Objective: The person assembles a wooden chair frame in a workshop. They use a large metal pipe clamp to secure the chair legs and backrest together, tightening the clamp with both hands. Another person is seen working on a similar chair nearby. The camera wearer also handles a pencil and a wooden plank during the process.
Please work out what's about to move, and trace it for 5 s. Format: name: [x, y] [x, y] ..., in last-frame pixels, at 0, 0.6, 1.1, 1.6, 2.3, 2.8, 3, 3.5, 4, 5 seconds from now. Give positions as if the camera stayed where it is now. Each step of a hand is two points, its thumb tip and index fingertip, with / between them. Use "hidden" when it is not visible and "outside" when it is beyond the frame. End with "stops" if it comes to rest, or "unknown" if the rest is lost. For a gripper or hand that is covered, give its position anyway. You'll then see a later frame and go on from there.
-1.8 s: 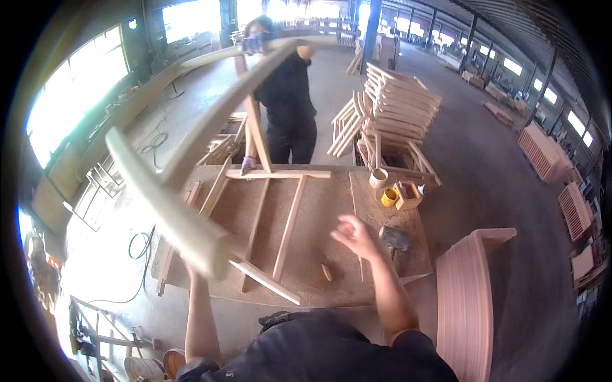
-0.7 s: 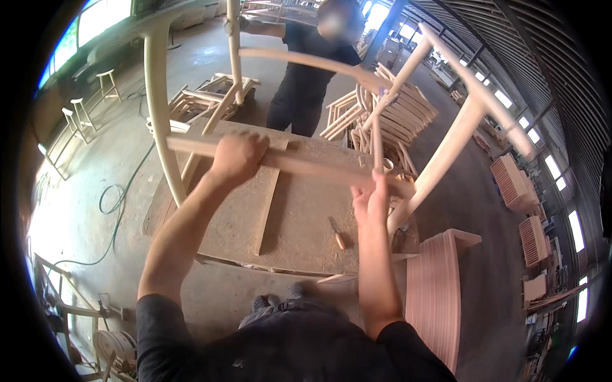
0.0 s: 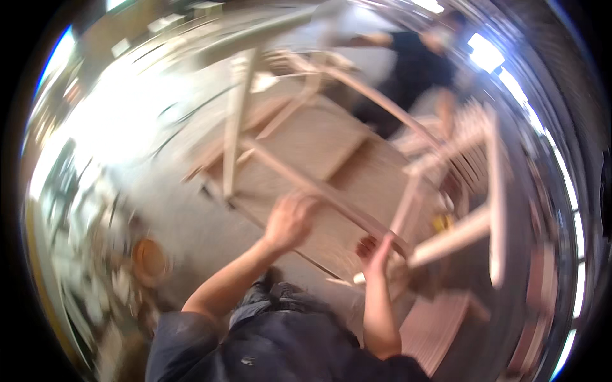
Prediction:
wooden chair frame: [320, 188] [325, 203] stops
long metal pipe clamp: hidden outside outside outside [228, 363] [277, 314] [239, 293] [203, 245] [290, 224] [333, 229]
left hand: [310, 223]/[314, 199] outside outside outside [146, 314]/[166, 334] [225, 270]/[246, 300] [189, 288]/[230, 292] [96, 140]/[96, 128] [203, 118]/[201, 121] [174, 130]/[186, 132]
right hand: [391, 236]/[369, 238] [278, 286]/[273, 280] [244, 357]/[243, 350] [228, 376]/[223, 360] [321, 346]/[336, 324] [372, 316]/[363, 308] [380, 312]/[377, 303] [380, 320]/[374, 312] [419, 330]/[417, 321] [429, 291]/[424, 286]

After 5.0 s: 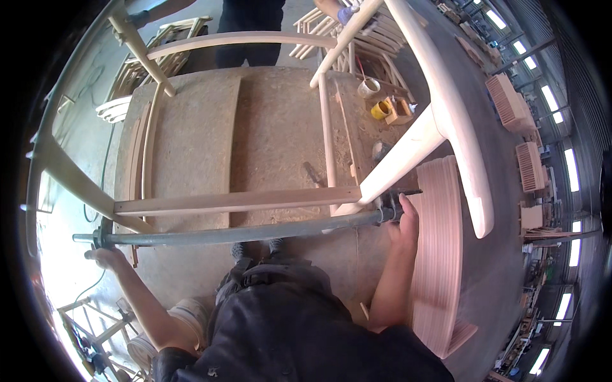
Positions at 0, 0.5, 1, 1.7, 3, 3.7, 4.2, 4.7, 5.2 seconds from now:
long metal pipe clamp: [249, 233] [221, 227] [225, 223] [244, 224] [208, 221] [202, 203] [248, 172] [237, 206] [248, 217]
left hand: [87, 254]/[95, 239] [89, 238]/[100, 224] [104, 215]/[105, 210] [97, 221]/[99, 212] [106, 223]/[107, 218] [119, 208]/[110, 215] [169, 209]/[125, 224] [338, 202]/[337, 190] [328, 206]/[331, 190]
right hand: [403, 196]/[395, 192] [405, 196]/[396, 191] [407, 201]/[397, 193] [393, 200]/[390, 194] [408, 193]/[408, 182] [397, 174]/[404, 162] [405, 169]/[407, 162] [408, 170]/[415, 154] [396, 195]/[399, 178]

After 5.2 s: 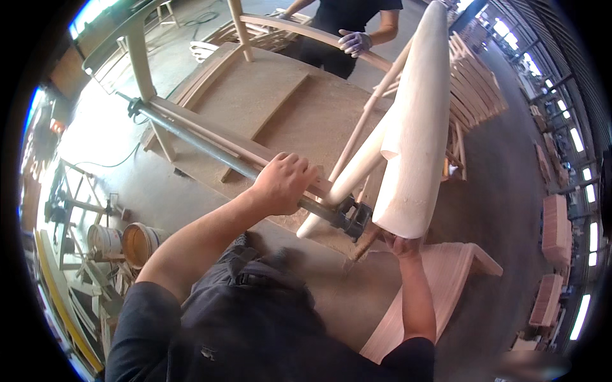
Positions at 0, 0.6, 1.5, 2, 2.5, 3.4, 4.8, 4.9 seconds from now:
long metal pipe clamp: [229, 160] [237, 160] [238, 157] [220, 141] [213, 146] [217, 147] [235, 154] [233, 153]
left hand: [300, 191]/[309, 177] [306, 189]/[313, 179] [319, 194]/[320, 186] [319, 197]/[324, 179] [316, 189]/[322, 175] [305, 203]/[307, 173] [315, 198]/[325, 195] [313, 196]/[325, 197]
right hand: [383, 230]/[395, 216] [396, 228]/[390, 232] [405, 224]/[403, 240] [388, 244]/[404, 231] [385, 228]/[390, 217] [405, 231]/[398, 222] [397, 221]/[394, 222] [396, 217]/[395, 219]

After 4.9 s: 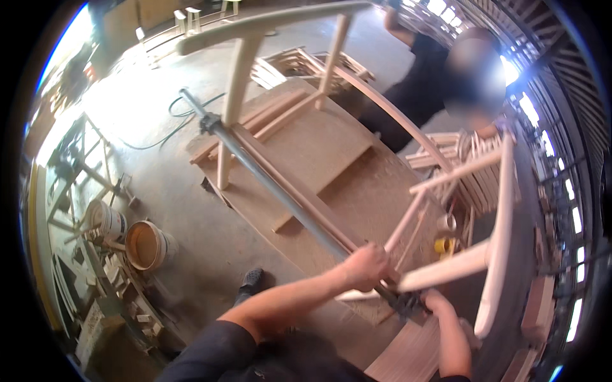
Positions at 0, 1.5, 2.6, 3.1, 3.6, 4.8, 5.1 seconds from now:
long metal pipe clamp: [292, 207] [314, 225] [326, 239] [313, 230] [297, 214] [289, 204] [287, 204]
left hand: [376, 276]/[386, 278] [376, 271]/[382, 265] [365, 274]/[375, 261] [368, 273]/[376, 263] [375, 272]/[381, 261] [377, 278]/[384, 266] [379, 277]/[386, 267]
right hand: [419, 293]/[417, 294] [427, 304]/[416, 315] [420, 313]/[420, 305] [436, 295]/[426, 297] [443, 317]/[434, 305] [440, 307]/[426, 307] [439, 307]/[428, 303]

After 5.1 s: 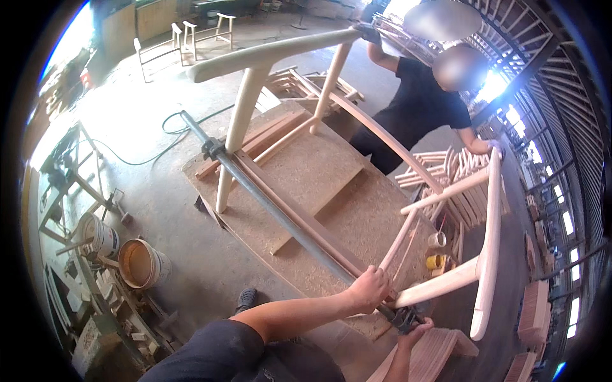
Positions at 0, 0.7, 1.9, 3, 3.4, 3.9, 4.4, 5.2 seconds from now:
long metal pipe clamp: [292, 229] [368, 274] [358, 271] [335, 275] [346, 274] [227, 263] stops
left hand: [378, 296]/[384, 286] [374, 292]/[379, 284] [369, 295]/[376, 285] [374, 263]/[382, 228] [357, 275]/[364, 268] [317, 300]/[318, 285] [190, 365]/[198, 371] [182, 335]/[180, 324]
right hand: [434, 321]/[424, 318] [414, 318]/[416, 316] [398, 322]/[415, 316] [403, 316]/[418, 311] [406, 323]/[423, 315] [360, 334]/[363, 330] [290, 295]/[290, 293] [286, 348]/[290, 344]

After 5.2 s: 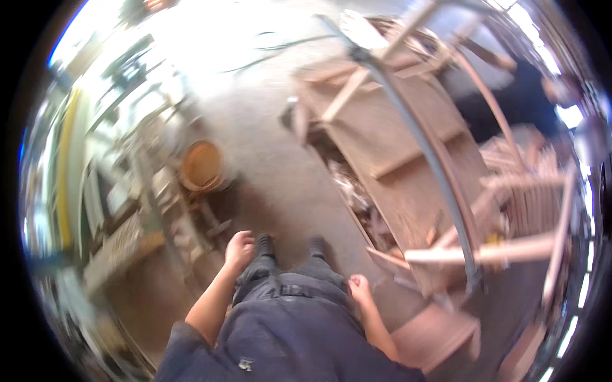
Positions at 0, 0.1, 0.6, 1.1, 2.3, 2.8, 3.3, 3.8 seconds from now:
yellow toothbrush: hidden hidden hidden hidden [214, 193] [227, 192] [347, 250] [411, 297]
left hand: [247, 247]/[248, 236] [250, 250]/[248, 238] [210, 202]/[211, 202] [226, 197]/[228, 198] [212, 202]/[213, 205] [224, 208]/[223, 211] [322, 227]/[325, 228] [317, 165]/[307, 160]
right hand: [348, 283]/[352, 280] [350, 284]/[353, 281] [351, 259]/[353, 256] [309, 264]/[311, 271] [289, 259]/[291, 262] [292, 251]/[293, 252] [329, 270]/[332, 269] [395, 316]/[393, 315]

